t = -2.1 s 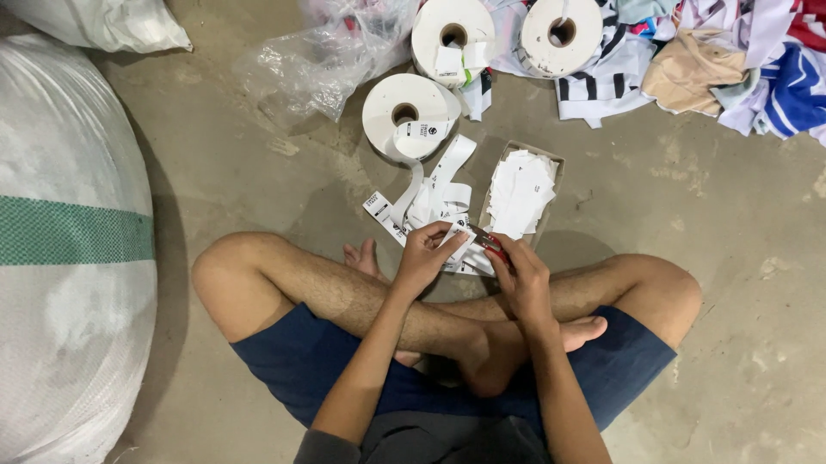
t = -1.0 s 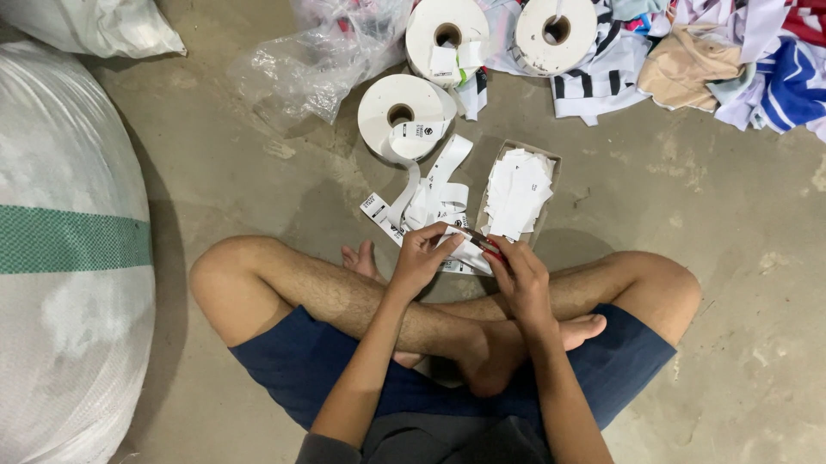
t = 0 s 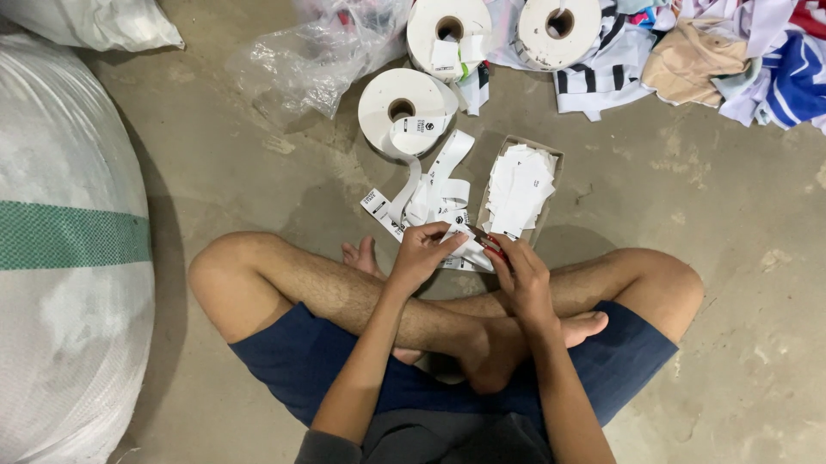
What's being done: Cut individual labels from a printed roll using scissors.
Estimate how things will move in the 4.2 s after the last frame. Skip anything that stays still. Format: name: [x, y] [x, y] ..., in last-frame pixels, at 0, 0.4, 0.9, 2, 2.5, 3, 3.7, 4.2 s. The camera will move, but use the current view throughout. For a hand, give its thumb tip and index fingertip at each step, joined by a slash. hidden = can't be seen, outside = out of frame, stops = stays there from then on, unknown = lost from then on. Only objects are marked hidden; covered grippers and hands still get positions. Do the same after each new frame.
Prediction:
red-handled thread snips: [487, 240] [485, 242] [485, 244] [528, 246] [572, 219] [570, 180] [514, 211] [547, 230]
cut white label: hidden hidden hidden [472, 245] [493, 229] [517, 209] [520, 199] hidden
left hand: [463, 238]/[460, 234] [467, 241]/[464, 237] [468, 242]/[464, 241] [467, 238]/[470, 240] [449, 228]/[457, 233] [456, 227]/[462, 231] [459, 234]/[456, 228] [469, 235]/[471, 239]
right hand: [484, 252]/[489, 234] [483, 252]/[488, 234] [483, 253]/[486, 236] [503, 239]/[506, 247] [527, 214]/[552, 233] [531, 206]/[559, 209] [467, 223]/[491, 240] [497, 232]/[529, 246]

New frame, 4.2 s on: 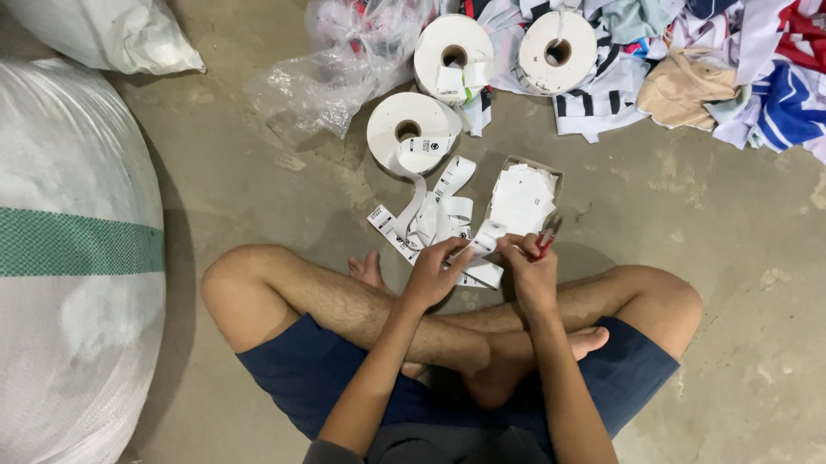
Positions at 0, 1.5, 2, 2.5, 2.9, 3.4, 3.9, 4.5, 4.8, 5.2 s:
red-handled thread snips: [549, 241] [512, 217] stops
left hand: [473, 245]/[475, 250] [479, 253]/[477, 247] [476, 254]/[467, 245] [468, 241]/[465, 237] [475, 252]/[482, 233] [474, 245]/[472, 229] stops
right hand: [500, 243]/[532, 257] [479, 239]/[482, 241] [487, 239]/[485, 238] [471, 251]/[475, 246] [482, 243]/[482, 244] [482, 244]/[495, 228] [481, 244]/[481, 237] stops

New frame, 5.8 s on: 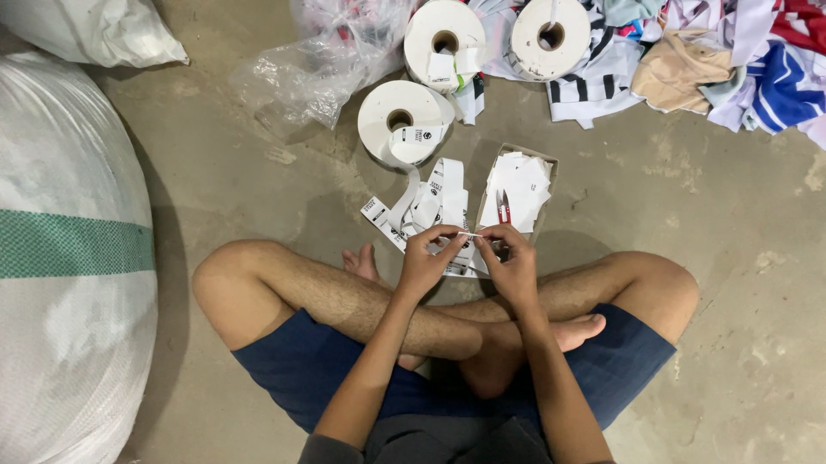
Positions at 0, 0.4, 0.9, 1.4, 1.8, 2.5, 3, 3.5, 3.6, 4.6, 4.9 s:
left hand: [466, 237]/[467, 231] [467, 238]/[467, 231] [465, 236]/[465, 231] [467, 239]/[467, 231] [465, 239]/[468, 234] [467, 241]/[471, 237] [463, 237]/[466, 235] [464, 236]/[463, 231] [466, 238]/[466, 233] [454, 233]/[457, 228] [416, 215]/[422, 213]
right hand: [474, 238]/[477, 235] [476, 237]/[476, 235] [476, 237]/[477, 234] [482, 235]/[480, 238] [484, 234]/[483, 235] [474, 241]/[477, 238] [477, 238]/[478, 235] [479, 237]/[483, 227] [479, 236]/[481, 229] [489, 231]/[489, 227] [500, 230]/[513, 223]

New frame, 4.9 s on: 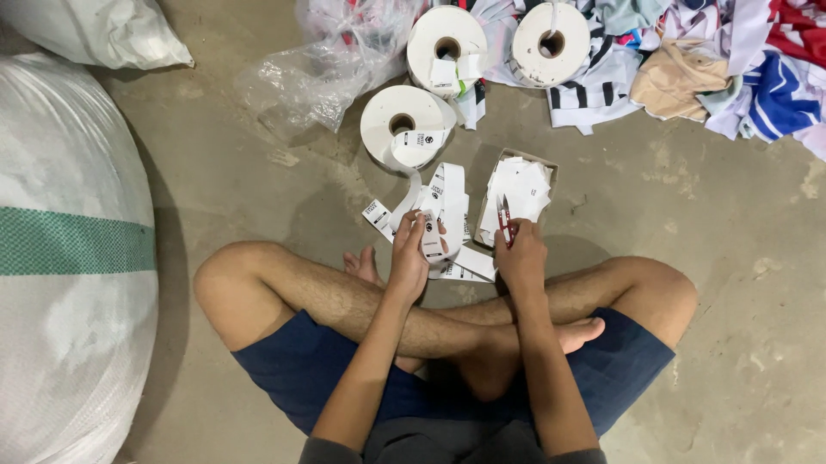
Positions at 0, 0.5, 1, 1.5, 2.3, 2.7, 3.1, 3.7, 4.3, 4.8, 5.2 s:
red-handled thread snips: [505, 218] [512, 216] [508, 230] [493, 248] [489, 253] [488, 252] [491, 249] [491, 253] [491, 250] [490, 249] [499, 247]
left hand: [418, 216]/[424, 214] [412, 211]/[419, 209] [431, 219]/[434, 215] [447, 227]/[453, 227] [446, 226]/[453, 228] [456, 233]/[462, 234] [463, 236]/[467, 235] [464, 236]/[466, 236] [470, 240]/[471, 242] [473, 245]/[475, 244] [475, 247]/[477, 245]
right hand: [501, 232]/[514, 225] [510, 229]/[520, 220] [512, 237]/[493, 240] [483, 251]/[490, 233] [480, 260]/[483, 240] [478, 257]/[483, 236] [482, 258]/[494, 245] [482, 257]/[493, 248] [483, 260]/[495, 251] [481, 259]/[493, 249] [491, 251]/[504, 242]

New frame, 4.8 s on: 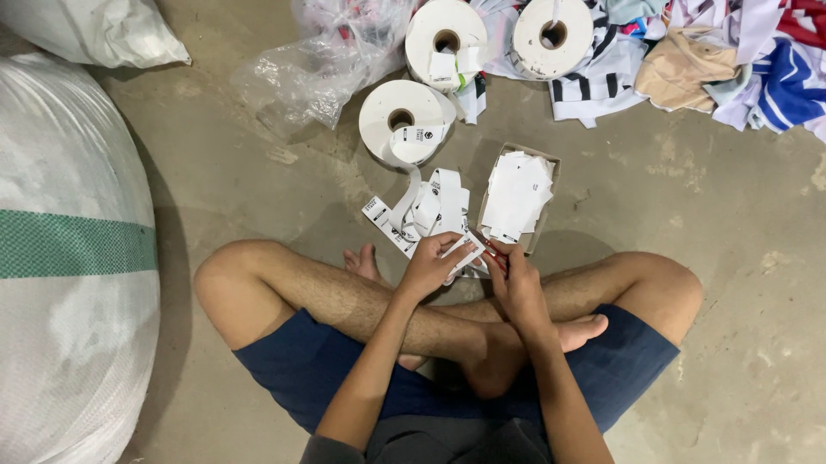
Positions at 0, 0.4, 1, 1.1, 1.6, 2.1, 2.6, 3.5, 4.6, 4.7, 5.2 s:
red-handled thread snips: [490, 249] [500, 247] [537, 253] [541, 252] [563, 242] [600, 200] [556, 199] [561, 244] [532, 247] stops
long printed white label strip: [436, 210] [436, 210] [435, 211] [436, 211] [435, 215] [443, 218] [441, 216] [444, 229] [439, 221] stops
cut white label: hidden hidden [473, 253] [477, 252] [486, 254] [533, 198] [516, 212] [522, 193] hidden hidden hidden
left hand: [473, 244]/[475, 244] [475, 246]/[477, 245] [472, 242]/[477, 244] [477, 246]/[479, 241] [483, 264]/[480, 253] [468, 246]/[464, 243] [466, 244]/[463, 237] [481, 281]/[478, 274] [476, 257]/[475, 225] [477, 261]/[475, 231] [469, 242]/[468, 238]
right hand: [482, 259]/[494, 249] [492, 250]/[505, 241] [490, 251]/[523, 258] [496, 248]/[528, 256] [510, 239]/[541, 251] [547, 188]/[574, 211] [533, 195]/[540, 197] [504, 236]/[540, 259] [484, 249]/[518, 264] [484, 249]/[520, 264] [506, 237]/[519, 259]

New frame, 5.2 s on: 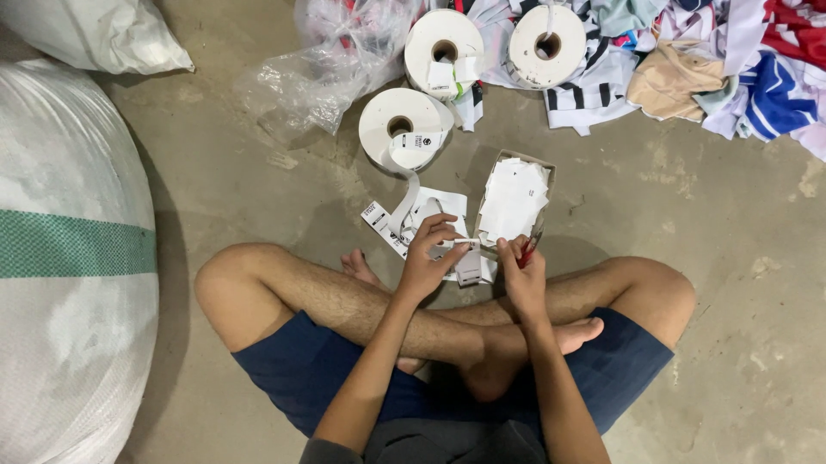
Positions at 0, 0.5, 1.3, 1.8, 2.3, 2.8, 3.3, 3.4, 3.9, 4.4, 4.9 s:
red-handled thread snips: [529, 249] [519, 250] [515, 249] [515, 250] [513, 251] [513, 250] [514, 248] [514, 248] [515, 248] [504, 240] [494, 252]
left hand: [467, 244]/[466, 240] [473, 249]/[476, 238] [471, 247]/[472, 239] [471, 247]/[470, 239] [471, 247]/[470, 241] [472, 249]/[471, 242] [471, 249]/[473, 246] [472, 247]/[472, 241] [470, 247]/[472, 242] [449, 234]/[451, 229] [453, 236]/[453, 229]
right hand: [503, 240]/[516, 261] [482, 252]/[488, 247] [482, 250]/[485, 246] [483, 250]/[487, 245] [485, 249]/[487, 246] [483, 248]/[486, 248] [487, 248]/[489, 248] [486, 249]/[488, 249] [487, 248]/[489, 249] [508, 244]/[488, 242] [496, 265]/[501, 249]

